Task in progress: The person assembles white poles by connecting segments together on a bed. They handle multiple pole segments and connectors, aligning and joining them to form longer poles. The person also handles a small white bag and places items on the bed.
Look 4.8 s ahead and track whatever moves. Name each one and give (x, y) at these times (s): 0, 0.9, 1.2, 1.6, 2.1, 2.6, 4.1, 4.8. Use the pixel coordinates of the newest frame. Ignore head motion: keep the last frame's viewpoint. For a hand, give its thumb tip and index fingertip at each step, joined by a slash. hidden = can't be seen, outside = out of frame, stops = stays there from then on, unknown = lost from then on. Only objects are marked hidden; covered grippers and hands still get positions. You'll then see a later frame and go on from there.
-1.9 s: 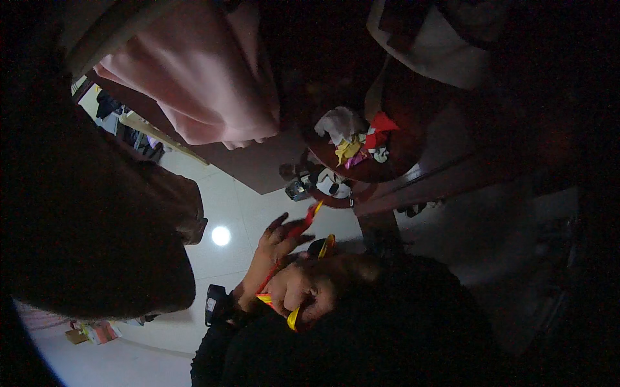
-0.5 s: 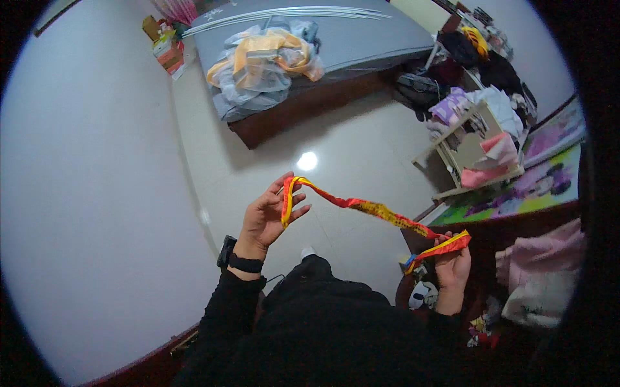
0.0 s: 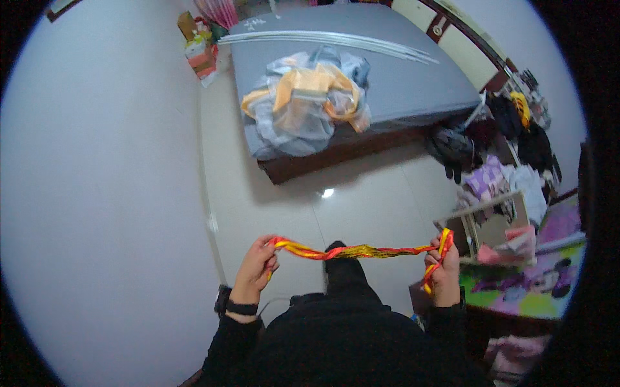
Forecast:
red and yellow ribbon: (356, 252) (207, 146) (196, 121) (197, 67) (225, 39) (265, 58) (267, 53) (267, 53)
bundle of white poles: (331, 39) (331, 39) (331, 39) (331, 39) (331, 39) (331, 39) (309, 56) (308, 56)
left hand: (272, 244)/(273, 237) (190, 165)/(193, 162) (194, 125)/(201, 115) (190, 85)/(199, 82) (189, 53)/(194, 53) (206, 37)/(208, 40) (241, 51)/(251, 44) (241, 50)/(249, 47)
right hand: (447, 234)/(441, 237) (224, 139)/(221, 140) (205, 117)/(202, 124) (199, 65)/(198, 67) (228, 37)/(230, 37) (271, 54)/(280, 53) (260, 42)/(260, 47) (270, 44)/(270, 50)

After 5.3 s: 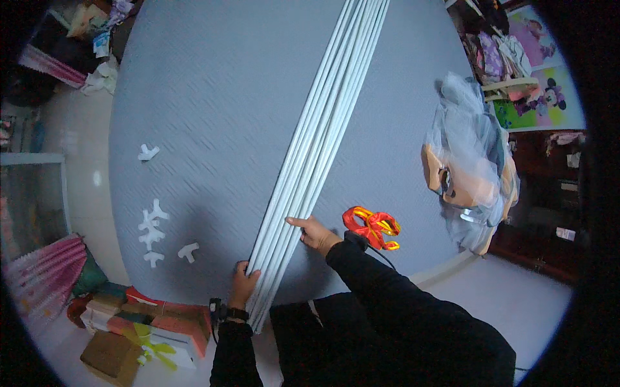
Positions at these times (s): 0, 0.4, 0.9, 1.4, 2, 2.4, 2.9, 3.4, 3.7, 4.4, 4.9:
white jointed pole: hidden (334, 189) (337, 194) (338, 194) (337, 194) (331, 201) (351, 311) (440, 364) (465, 380) outside outside
bundle of white poles: (315, 145) (306, 162) (302, 177) (305, 177) (305, 177) (304, 190) (430, 247) stops
left hand: (261, 270)/(250, 262) (237, 266)/(228, 264) (229, 261)/(218, 255) (271, 253)/(262, 248) (264, 267)/(258, 281) (263, 301)/(258, 313) (289, 367)/(278, 364) outside outside outside outside
right hand: (289, 220)/(285, 213) (312, 220)/(309, 222) (332, 204)/(310, 222) (333, 204)/(310, 222) (334, 204)/(310, 223) (325, 205)/(324, 215) (468, 156)/(445, 180) unknown

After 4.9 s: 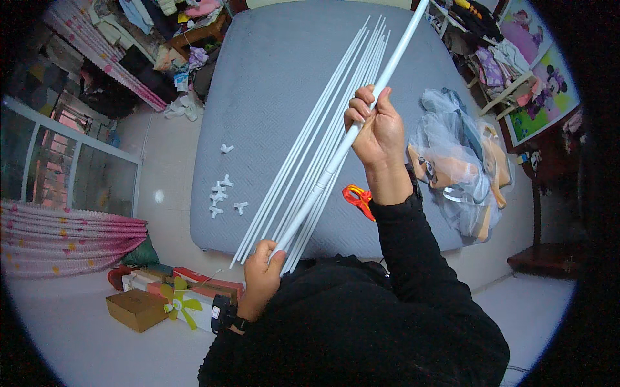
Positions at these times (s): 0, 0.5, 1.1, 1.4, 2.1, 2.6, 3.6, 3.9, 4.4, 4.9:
white jointed pole: (325, 179) (332, 180) (341, 187) (343, 185) (343, 183) (360, 182) (355, 183) (349, 176) (355, 184) (359, 192)
left hand: (281, 251)/(278, 252) (289, 251)/(285, 255) (296, 256)/(288, 265) (296, 256)/(289, 266) (300, 254)/(288, 264) (308, 260)/(297, 266) (299, 255)/(296, 263) (284, 247)/(278, 250) (289, 267)/(287, 270) (288, 273)/(286, 275)
right hand: (391, 87)/(375, 91) (397, 87)/(382, 90) (407, 78)/(402, 92) (408, 74)/(407, 89) (415, 76)/(401, 88) (434, 68)/(422, 86) (436, 74)/(423, 76) (440, 74)/(426, 77) (455, 65)/(451, 64) (449, 67)/(444, 67)

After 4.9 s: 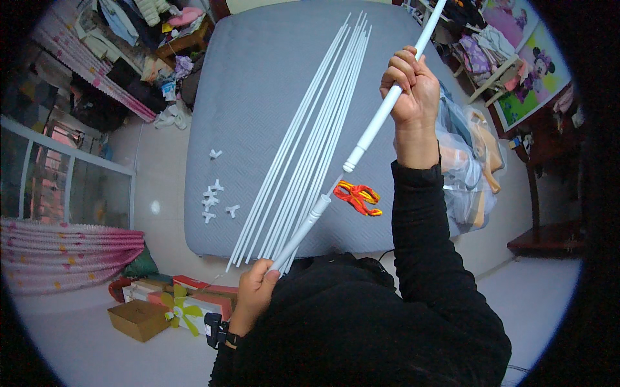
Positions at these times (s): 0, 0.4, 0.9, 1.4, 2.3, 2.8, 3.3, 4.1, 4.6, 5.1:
white jointed pole: (337, 182) (332, 189) (324, 198) (313, 184) (290, 165) (281, 161) (270, 161) (277, 172) (255, 161) (255, 146)
left hand: (276, 269)/(276, 271) (276, 274)/(275, 276) (272, 280)/(272, 278) (258, 283)/(259, 283) (223, 250)/(216, 247) (219, 231)/(211, 229) (202, 231)/(199, 227) (194, 212)/(195, 203) (195, 218)/(189, 206) (196, 223)/(191, 212)
right hand: (422, 51)/(415, 51) (416, 53)/(408, 53) (406, 50)/(394, 51) (376, 72)/(357, 77) (387, 81)/(370, 83) (370, 76)/(357, 80) (383, 63)/(369, 65) (349, 64)/(338, 71) (376, 50)/(359, 53) (393, 45)/(376, 45)

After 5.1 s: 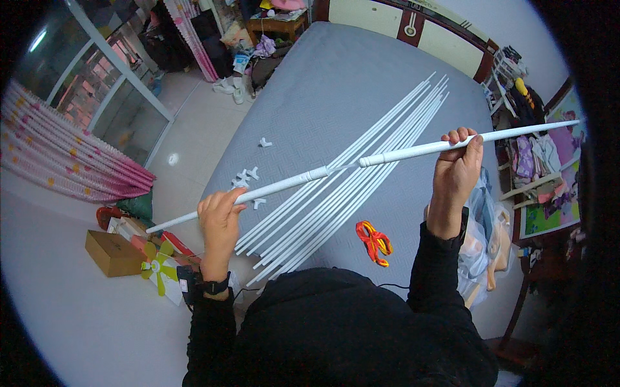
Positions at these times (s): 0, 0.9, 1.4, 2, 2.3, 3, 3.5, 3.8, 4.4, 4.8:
white jointed pole: (344, 166) (348, 177) (349, 182) (344, 193) (340, 193) (344, 230) (352, 224) (346, 226) (337, 226) (341, 206)
left hand: (244, 204)/(244, 192) (248, 214)/(251, 197) (258, 221)/(261, 205) (273, 226)/(269, 223) (270, 229)/(267, 224) (288, 251)/(284, 272) (294, 259)/(289, 267) (284, 256)/(277, 259) (281, 257)/(271, 261) (262, 260)/(262, 280)
right hand: (482, 139)/(470, 132) (468, 137)/(454, 133) (466, 138)/(454, 135) (445, 143)/(437, 141) (425, 150)/(420, 135) (437, 163)/(429, 142) (455, 141)/(436, 159) (467, 147)/(445, 173) (429, 153)/(417, 173) (369, 185)/(366, 178)

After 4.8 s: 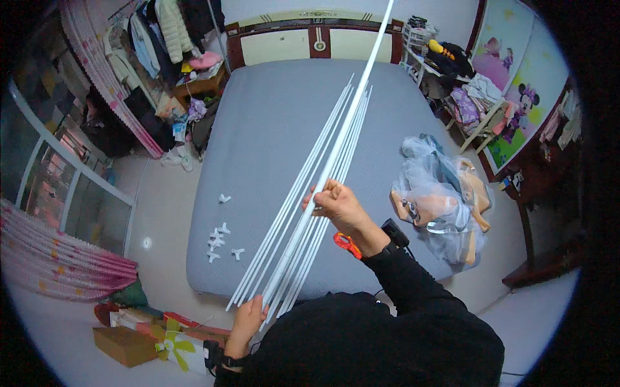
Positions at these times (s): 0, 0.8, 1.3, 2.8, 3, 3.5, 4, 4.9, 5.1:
white jointed pole: (303, 223) (320, 217) (327, 220) (326, 232) (310, 236) (310, 241) hidden hidden hidden
left hand: (258, 295)/(266, 313) (273, 307)/(270, 319) (275, 304)/(269, 312) (277, 310)/(271, 314) (280, 299)/(275, 302) (293, 258)/(290, 246) (254, 291)/(240, 283) (253, 277)/(239, 272) (246, 319)/(236, 321)
right hand: (316, 194)/(313, 190) (327, 197)/(321, 190) (335, 202)/(332, 197) (341, 195)/(339, 197) (315, 213)/(315, 213) (317, 212)/(314, 217) (326, 251)/(329, 250) (301, 267)/(297, 254) (314, 277)/(316, 267)

